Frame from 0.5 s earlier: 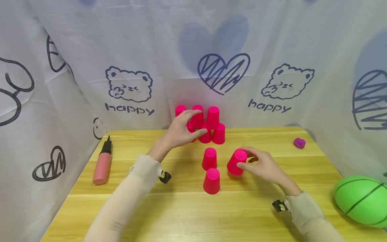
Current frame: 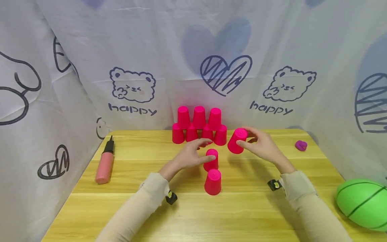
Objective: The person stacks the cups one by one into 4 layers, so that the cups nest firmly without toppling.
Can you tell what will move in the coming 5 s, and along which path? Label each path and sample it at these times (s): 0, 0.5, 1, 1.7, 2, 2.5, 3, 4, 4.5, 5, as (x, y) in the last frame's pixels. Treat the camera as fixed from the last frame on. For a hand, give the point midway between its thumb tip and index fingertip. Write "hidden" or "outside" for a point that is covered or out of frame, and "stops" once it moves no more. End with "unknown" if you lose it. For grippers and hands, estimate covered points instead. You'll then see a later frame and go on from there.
pink plastic cup: (238, 141) (230, 120) (219, 106) (212, 100) (211, 100) stops
pink plastic cup: (211, 160) (211, 160) (211, 161) (211, 160) (211, 160) (211, 160) (211, 161) (200, 147) (192, 128) (191, 109)
left hand: (211, 148) (212, 154) (213, 156) (212, 157) (213, 158) (211, 158) (211, 157) (199, 143) (191, 124) (191, 107)
right hand: (234, 136) (227, 116) (217, 102) (210, 98) (208, 98) (207, 97) (207, 98) (218, 111) (219, 142) (213, 168)

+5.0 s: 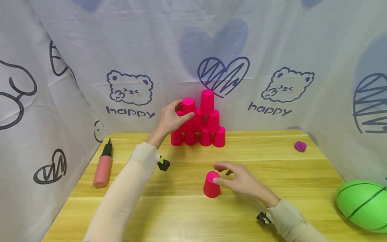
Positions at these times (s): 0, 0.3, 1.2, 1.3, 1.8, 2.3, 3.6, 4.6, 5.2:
pink plastic cup: (189, 111) (187, 105) (188, 102) stops
pink plastic cup: (212, 184) (212, 185) (212, 185) (212, 184) (212, 185) (214, 169) (211, 109) (204, 83) (200, 80)
left hand: (188, 109) (188, 104) (188, 100) (188, 100) (188, 100) (185, 103) (173, 127) stops
right hand: (211, 170) (210, 176) (210, 177) (209, 178) (208, 178) (211, 163) (208, 105) (202, 80) (198, 78)

